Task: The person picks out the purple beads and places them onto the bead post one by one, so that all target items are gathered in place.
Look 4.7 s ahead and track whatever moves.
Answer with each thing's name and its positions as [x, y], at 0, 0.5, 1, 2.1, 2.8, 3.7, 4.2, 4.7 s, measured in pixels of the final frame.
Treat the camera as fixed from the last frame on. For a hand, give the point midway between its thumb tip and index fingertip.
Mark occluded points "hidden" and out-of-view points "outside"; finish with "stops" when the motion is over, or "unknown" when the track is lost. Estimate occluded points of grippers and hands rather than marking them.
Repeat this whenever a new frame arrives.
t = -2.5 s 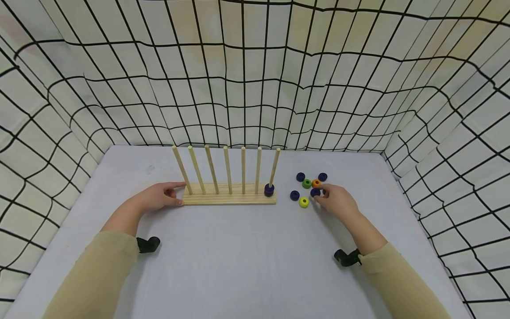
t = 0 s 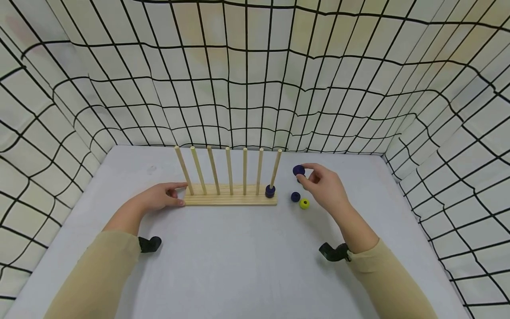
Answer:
purple bead: [299, 170] [295, 163] [290, 156] [282, 149] [280, 150] [278, 157] [277, 162] [276, 168]
right hand: [289, 172] [285, 164] [281, 157] [272, 151] [270, 151] [269, 157] [268, 161] [266, 167]

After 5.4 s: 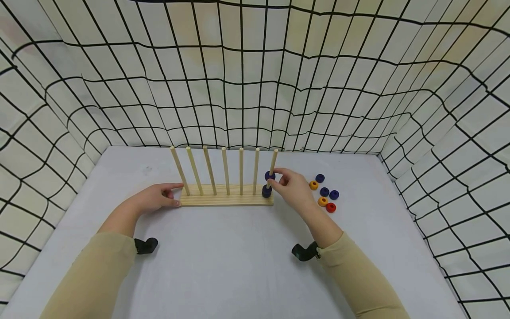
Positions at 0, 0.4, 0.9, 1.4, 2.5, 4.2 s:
right hand: [260, 176] [259, 180] [258, 184] [258, 185] [275, 180] [325, 191]

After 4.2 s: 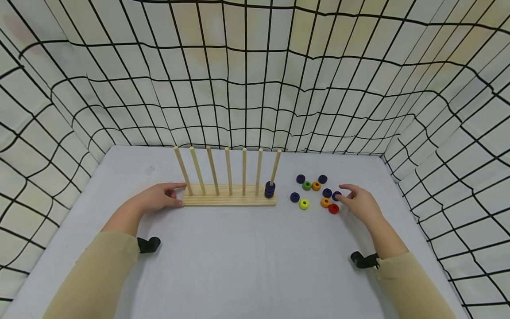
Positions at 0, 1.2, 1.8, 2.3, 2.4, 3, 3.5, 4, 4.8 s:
purple bead: [336, 195] [337, 195] [338, 192] [338, 189] [338, 189] [335, 186] [332, 184] [326, 181] [321, 177]
right hand: [327, 192] [326, 196] [328, 192] [327, 191] [327, 190] [325, 187] [321, 185] [316, 182] [309, 178]

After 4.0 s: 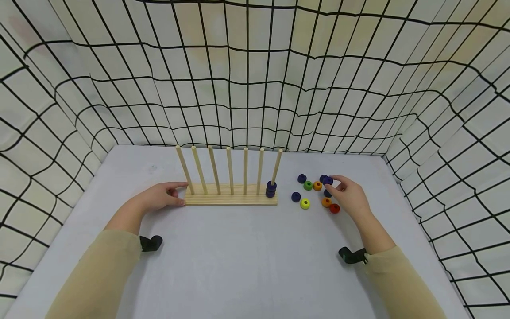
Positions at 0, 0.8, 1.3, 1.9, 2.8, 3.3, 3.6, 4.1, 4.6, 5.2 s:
purple bead: [328, 181] [322, 177] [316, 174] [312, 169] [305, 163] [301, 158] [298, 156] [292, 151] [287, 148] [283, 147]
right hand: [317, 182] [310, 177] [305, 174] [301, 170] [294, 163] [290, 159] [287, 157] [281, 152] [276, 150] [273, 149]

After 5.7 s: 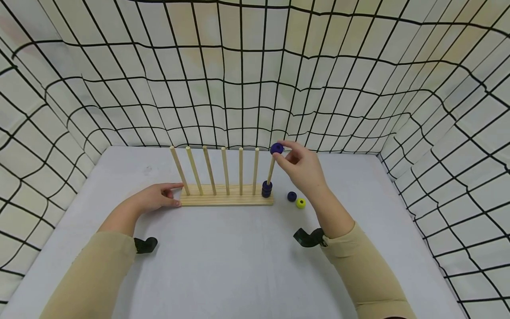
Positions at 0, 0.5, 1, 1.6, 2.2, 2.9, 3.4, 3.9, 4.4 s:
purple bead: [277, 149] [275, 150] [275, 153] [274, 159] [272, 164] [270, 171] [269, 176] [269, 180] [268, 182]
right hand: [266, 149] [265, 151] [264, 153] [263, 158] [262, 163] [260, 170] [259, 176] [258, 180] [258, 182]

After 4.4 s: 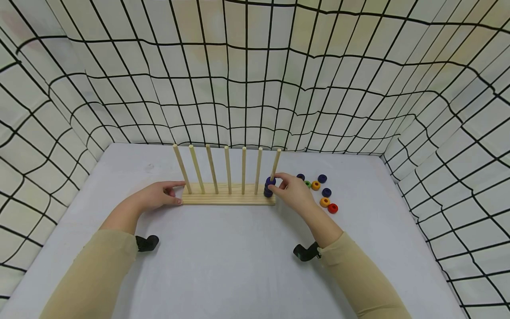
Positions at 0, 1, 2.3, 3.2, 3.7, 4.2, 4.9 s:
purple bead: [294, 196] [294, 196] [294, 196] [294, 195] [294, 194] [294, 189] [294, 184]
right hand: [260, 181] [269, 181] [283, 196] [283, 197] [283, 195] [284, 190] [284, 185]

